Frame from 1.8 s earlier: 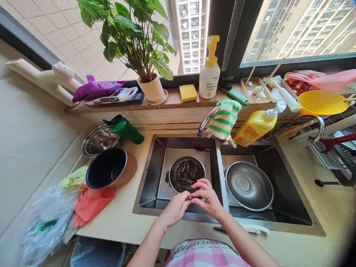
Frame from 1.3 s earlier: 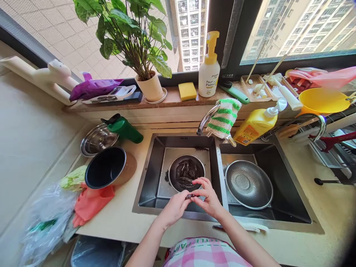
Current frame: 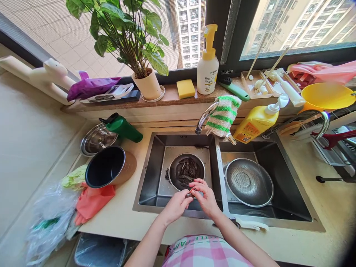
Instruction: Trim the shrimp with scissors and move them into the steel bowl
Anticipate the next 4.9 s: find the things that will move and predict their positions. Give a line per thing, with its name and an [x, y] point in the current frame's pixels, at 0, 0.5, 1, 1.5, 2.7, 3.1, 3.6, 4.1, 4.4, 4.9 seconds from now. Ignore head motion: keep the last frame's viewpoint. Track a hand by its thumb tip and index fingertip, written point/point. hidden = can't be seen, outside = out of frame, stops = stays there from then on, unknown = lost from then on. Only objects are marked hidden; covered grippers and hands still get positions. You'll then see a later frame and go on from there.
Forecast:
left hand: [192, 198]/[192, 202] [192, 198]/[194, 195] [191, 198]/[194, 194] [189, 197]/[194, 192] [191, 195]/[194, 197] [192, 195]/[194, 198] [193, 196]/[194, 199] [192, 197]/[193, 200] stops
right hand: [192, 191]/[190, 194] [195, 188]/[192, 187] [196, 187]/[194, 188] [198, 185]/[196, 186] [195, 195]/[194, 194] [196, 194]/[195, 194] [199, 191]/[197, 191] [200, 191]/[197, 191] [199, 198]/[199, 191] [201, 196]/[201, 196]

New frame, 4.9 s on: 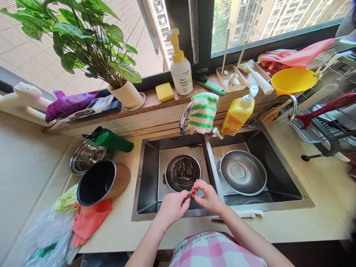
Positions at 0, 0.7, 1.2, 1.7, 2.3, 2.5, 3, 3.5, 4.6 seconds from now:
dark raw shrimp: [189, 194] [190, 195] [188, 194] [177, 190] [181, 187] [182, 191] [233, 176] stops
left hand: [188, 199]/[187, 202] [189, 201]/[193, 195] [186, 199]/[189, 194] [178, 192]/[180, 192] [179, 188]/[182, 187] [178, 182]/[182, 183] [228, 175]/[229, 172] [173, 182]/[176, 180] [189, 154]/[191, 153]
right hand: [194, 195]/[194, 194] [196, 193]/[196, 194] [201, 190]/[201, 191] [207, 192]/[204, 191] [201, 197]/[198, 195] [203, 196]/[202, 195] [208, 200]/[201, 199] [204, 193]/[202, 192] [208, 151]/[212, 150]

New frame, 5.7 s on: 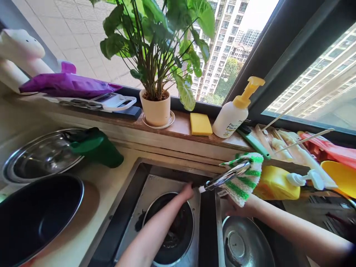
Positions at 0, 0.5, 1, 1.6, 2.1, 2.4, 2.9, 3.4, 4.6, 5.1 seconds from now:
dark raw shrimp: [231, 251] [231, 251] [231, 251] [232, 253] [233, 255] [224, 255] outside [186, 259] [168, 236] [167, 236]

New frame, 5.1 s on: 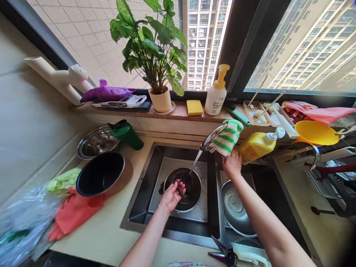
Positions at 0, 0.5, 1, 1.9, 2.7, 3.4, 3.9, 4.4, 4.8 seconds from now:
dark raw shrimp: [180, 189] [181, 189] [182, 189] [187, 191] [225, 202] [236, 195] stops
dark raw shrimp: hidden hidden hidden hidden hidden hidden [185, 185] [185, 185] [187, 193]
white-handled kitchen scissors: [231, 256] [230, 257] [233, 251] [206, 230] [245, 240] [230, 234] [220, 230] [207, 220] [209, 220]
left hand: [178, 183]/[178, 181] [176, 183]/[179, 184] [180, 183]/[182, 183] [185, 188]/[188, 187] [224, 200]/[223, 199] [183, 184]/[183, 183] [187, 183]/[187, 184] [191, 191]/[191, 185] [194, 199]/[193, 194]
right hand: [223, 156]/[227, 149] [236, 246]/[230, 232] outside/[237, 247] [207, 237]/[207, 245] [246, 252]/[237, 250] unknown

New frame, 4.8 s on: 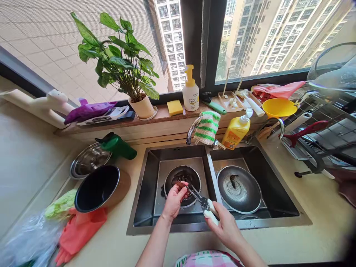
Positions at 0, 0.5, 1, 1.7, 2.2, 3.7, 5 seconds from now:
dark raw shrimp: [181, 185] [183, 185] [182, 185] [185, 183] [187, 184] [198, 199] [167, 199]
white-handled kitchen scissors: [206, 205] [208, 204] [208, 203] [214, 202] [215, 200] [226, 220] [229, 223]
dark round pan of shrimp: [182, 185] [182, 185] [182, 185] [182, 185] [182, 185] [182, 185] [175, 181]
left hand: [187, 188]/[187, 184] [188, 188]/[188, 184] [187, 189]/[187, 185] [188, 185]/[188, 183] [191, 186]/[191, 184] [206, 200]/[202, 203] [171, 200]/[172, 198]
right hand: [208, 216]/[209, 211] [209, 216]/[210, 209] [210, 216]/[211, 214] [212, 214]/[213, 212] [212, 214]/[211, 207] [222, 232]/[223, 236] [188, 181]/[187, 181]

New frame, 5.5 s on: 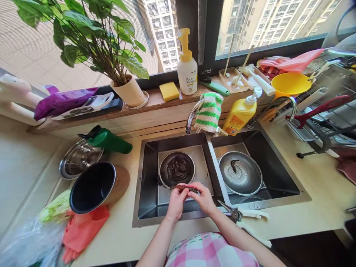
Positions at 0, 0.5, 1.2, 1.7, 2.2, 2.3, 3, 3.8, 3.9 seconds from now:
right hand: [188, 193]/[187, 187] [188, 194]/[186, 190] [189, 194]/[189, 190] [189, 196]/[191, 193] [189, 195]/[191, 195] [189, 195]/[191, 195] [190, 193]/[190, 192] [192, 188]/[191, 191] [192, 187]/[191, 190]

